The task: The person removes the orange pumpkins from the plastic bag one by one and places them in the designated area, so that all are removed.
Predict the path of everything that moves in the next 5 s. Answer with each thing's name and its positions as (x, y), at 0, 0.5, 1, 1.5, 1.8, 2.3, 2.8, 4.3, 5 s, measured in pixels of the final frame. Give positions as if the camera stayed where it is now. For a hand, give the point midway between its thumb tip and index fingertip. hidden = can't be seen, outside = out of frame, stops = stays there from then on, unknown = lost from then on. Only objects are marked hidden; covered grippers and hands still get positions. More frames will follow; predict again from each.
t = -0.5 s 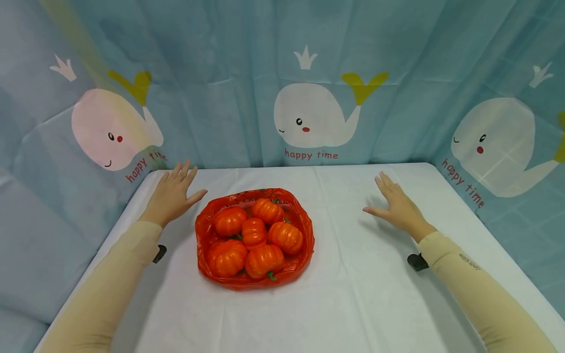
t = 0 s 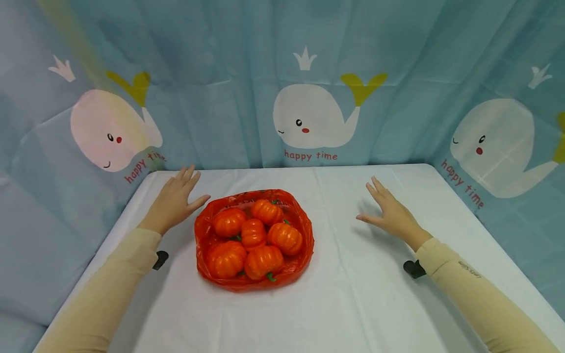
left hand: (195, 185) (197, 192) (201, 200) (206, 198) (206, 201) (208, 201) (208, 201) (204, 203) (201, 203)

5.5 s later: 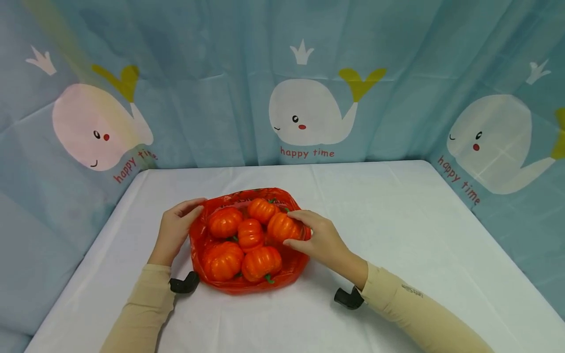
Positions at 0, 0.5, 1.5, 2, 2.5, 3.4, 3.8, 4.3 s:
small orange pumpkin: (285, 228) (296, 218) (333, 206) (341, 204) (342, 202) (340, 207) (340, 210) (339, 213)
right hand: (279, 230) (293, 222) (329, 210) (336, 205) (338, 203) (335, 206) (337, 210) (340, 213)

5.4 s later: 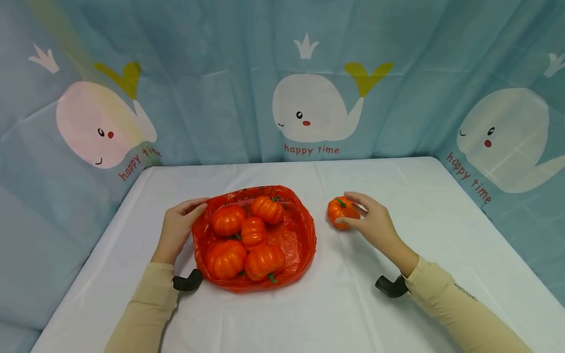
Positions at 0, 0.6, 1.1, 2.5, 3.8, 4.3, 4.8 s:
right hand: (336, 209) (318, 215) (300, 218) (266, 212) (262, 208) (263, 206) (273, 207)

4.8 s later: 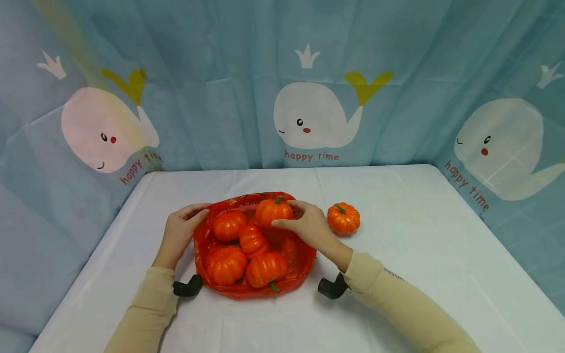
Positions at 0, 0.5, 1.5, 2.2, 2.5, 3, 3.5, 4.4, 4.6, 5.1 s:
small orange pumpkin: (274, 214) (284, 221) (350, 220) (385, 216) (388, 215) (390, 213) (386, 214) stops
right hand: (274, 212) (284, 220) (355, 222) (390, 218) (395, 217) (395, 214) (391, 214) (389, 215) (389, 215) (395, 211)

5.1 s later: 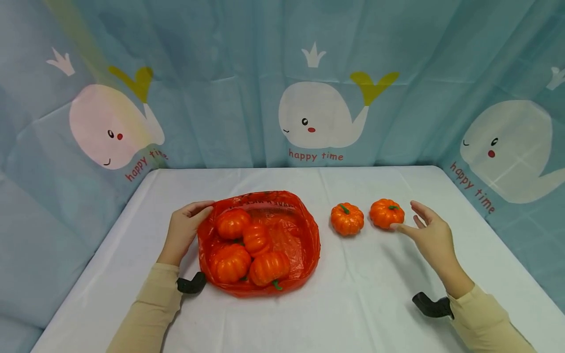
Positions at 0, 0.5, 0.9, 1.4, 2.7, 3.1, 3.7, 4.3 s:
small orange pumpkin: (256, 238) (256, 238) (256, 238) (256, 238) (256, 236) (258, 236) (266, 235) (269, 231)
right hand: (399, 212) (363, 211) (328, 217) (283, 221) (243, 233) (245, 235) (255, 233) (262, 229)

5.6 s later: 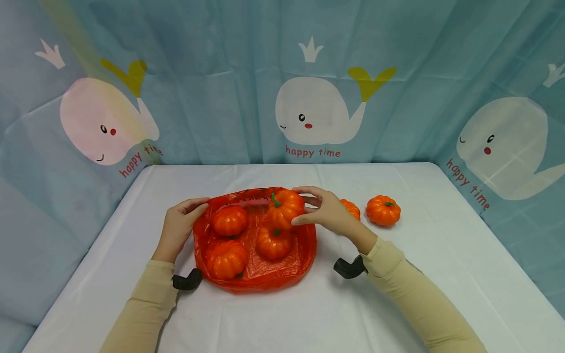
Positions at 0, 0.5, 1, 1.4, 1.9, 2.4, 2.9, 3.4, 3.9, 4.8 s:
small orange pumpkin: (286, 208) (297, 207) (312, 209) (329, 209) (354, 206) (381, 200) (402, 202) (418, 200) (427, 201) (425, 208)
right hand: (286, 205) (298, 203) (315, 206) (333, 205) (359, 204) (388, 197) (410, 201) (429, 198) (435, 199) (432, 205)

